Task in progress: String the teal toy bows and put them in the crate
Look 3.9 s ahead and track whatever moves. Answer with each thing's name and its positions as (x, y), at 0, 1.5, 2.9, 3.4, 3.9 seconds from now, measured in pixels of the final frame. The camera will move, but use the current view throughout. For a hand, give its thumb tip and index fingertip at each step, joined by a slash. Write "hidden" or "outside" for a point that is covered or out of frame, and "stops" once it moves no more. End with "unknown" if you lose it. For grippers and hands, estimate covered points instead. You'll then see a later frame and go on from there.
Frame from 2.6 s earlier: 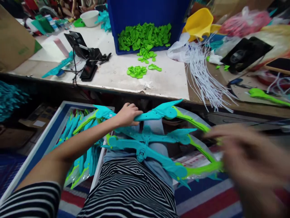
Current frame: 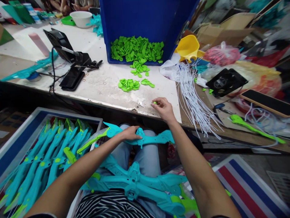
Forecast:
teal toy bow with green tips: (140, 137) (140, 137) (143, 143) stops
small green plastic cap: (155, 103) (140, 138) hidden hidden hidden
small green plastic cap: hidden hidden (160, 104) (143, 142) (142, 145)
left hand: (141, 139)/(141, 132) (142, 133)/(141, 132) (146, 139)/(143, 139) (149, 135)/(138, 137) (146, 144)/(139, 139)
right hand: (151, 104)/(151, 101) (138, 140)/(139, 129) (156, 104)/(157, 104) (142, 147)/(140, 143) (139, 145)/(144, 136)

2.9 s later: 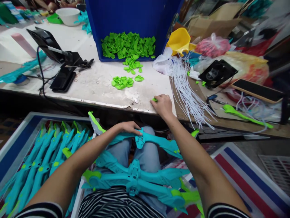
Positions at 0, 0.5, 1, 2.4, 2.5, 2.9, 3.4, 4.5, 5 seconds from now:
teal toy bow with green tips: (140, 139) (139, 140) (140, 138) (137, 140) (138, 141) (140, 139) (140, 139) (133, 137) (127, 138)
small green plastic cap: (155, 100) (140, 139) (139, 142) (137, 138) (138, 139) (140, 138) (140, 138) (133, 135) (127, 137)
white bowstring: hidden hidden hidden (198, 145) (194, 141) (186, 132) (184, 134) (190, 140) (137, 153)
left hand: (143, 136)/(140, 136) (145, 131)/(135, 134) (143, 140)/(136, 136) (185, 167)/(182, 168) (190, 167)/(186, 169) (190, 159)/(192, 167) (190, 158)/(192, 166) (187, 170)/(186, 171) (98, 122)/(96, 131)
right hand: (151, 100)/(152, 100) (139, 143)/(138, 140) (137, 142)/(141, 132) (216, 185)/(212, 184) (213, 183)/(208, 182) (209, 179)/(204, 177) (208, 176)/(203, 175) (198, 171)/(198, 167) unknown

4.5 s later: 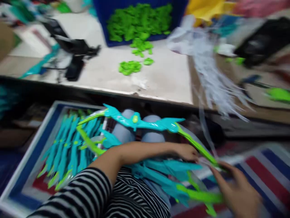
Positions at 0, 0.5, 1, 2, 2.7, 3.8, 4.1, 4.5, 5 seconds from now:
teal toy bow with green tips: (135, 121) (127, 121) (118, 121) (123, 118) (108, 117) (73, 124) stops
small green plastic cap: (135, 119) (127, 120) (118, 120) hidden hidden hidden hidden hidden hidden
white bowstring: (206, 130) (133, 134) (129, 149) (116, 123) (114, 121) (91, 103) (90, 96) (83, 105) (87, 107)
left hand: (198, 161)/(195, 162) (100, 104)/(98, 112) (110, 130)/(119, 127) (85, 102)/(88, 104) (86, 98)/(88, 101) (90, 108)/(91, 107) (89, 103)/(95, 101) (88, 104)/(89, 106) (83, 103)/(87, 101)

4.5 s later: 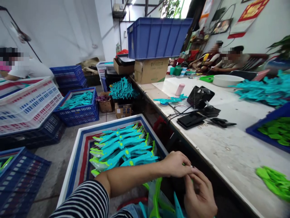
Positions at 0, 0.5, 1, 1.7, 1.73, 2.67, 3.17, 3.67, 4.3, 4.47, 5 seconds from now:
teal toy bow with green tips: (193, 194) (192, 193) outside outside outside (208, 207) (225, 211) outside outside outside (233, 207)
small green plastic cap: hidden hidden hidden hidden hidden hidden hidden outside outside outside (237, 199)
white bowstring: (192, 168) (195, 175) outside outside outside (200, 199) hidden hidden hidden hidden hidden
left hand: (195, 171)/(192, 173) (195, 168)/(196, 168) (208, 183)/(203, 183) (202, 186)/(194, 176) (202, 186)/(193, 176) (194, 166)/(196, 166) (206, 197)/(222, 198) (210, 200)/(238, 191) (216, 193)/(229, 180) (205, 183)/(221, 167) (178, 151)/(189, 141)
right hand: (187, 174)/(187, 173) (194, 178)/(193, 175) (202, 179)/(194, 169) (191, 172)/(189, 171) (191, 172)/(189, 171) unknown

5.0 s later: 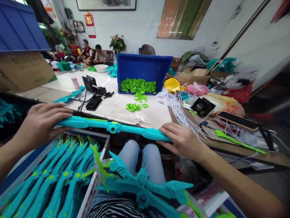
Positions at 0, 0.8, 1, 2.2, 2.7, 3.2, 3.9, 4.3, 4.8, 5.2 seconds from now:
teal toy bow with green tips: (114, 127) (89, 70) (98, 65) outside (95, 149) stops
teal toy bow with green tips: (142, 179) (142, 179) (142, 179) (142, 179) (141, 180) (143, 160) (143, 157) (143, 158) (143, 152) (142, 152)
small green plastic cap: (115, 123) (87, 70) (101, 64) hidden (95, 149) stops
small green plastic cap: hidden hidden hidden hidden hidden hidden (149, 114) (157, 126) (143, 151) (143, 152)
left hand: (72, 126)/(75, 115) (99, 116)/(118, 124) (105, 117)/(113, 118) outside (136, 180)/(136, 172) (144, 157)/(139, 150) (146, 152)/(140, 150) (143, 151)/(141, 152) (142, 146)/(139, 149) (147, 149)/(141, 149)
right hand: (158, 139)/(156, 132) (123, 110)/(125, 107) (125, 116)/(126, 116) (139, 160)/(139, 155) (147, 182)/(144, 173) (144, 118)/(143, 115) (149, 114)/(148, 111) (157, 126)/(157, 124) (144, 154)/(141, 151) (142, 152)/(142, 149)

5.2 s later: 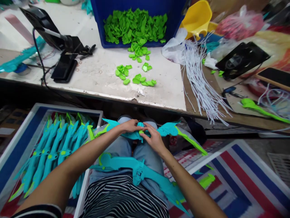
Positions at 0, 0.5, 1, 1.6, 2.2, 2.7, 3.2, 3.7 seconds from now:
small green plastic cap: (141, 132) (138, 131) (139, 132) (138, 133) (137, 131) (135, 131) (135, 129) (136, 133)
left hand: (146, 129)/(139, 128) (143, 128)/(137, 127) (144, 131)/(139, 129) (142, 130)/(140, 130) (140, 134)/(137, 122) (138, 131)/(135, 122) (141, 134)/(136, 128) (143, 129)/(133, 130)
right hand: (141, 133)/(140, 128) (137, 132)/(137, 121) (137, 134)/(137, 123) (137, 134)/(136, 122) (139, 137)/(138, 121) (137, 137)/(137, 121) stops

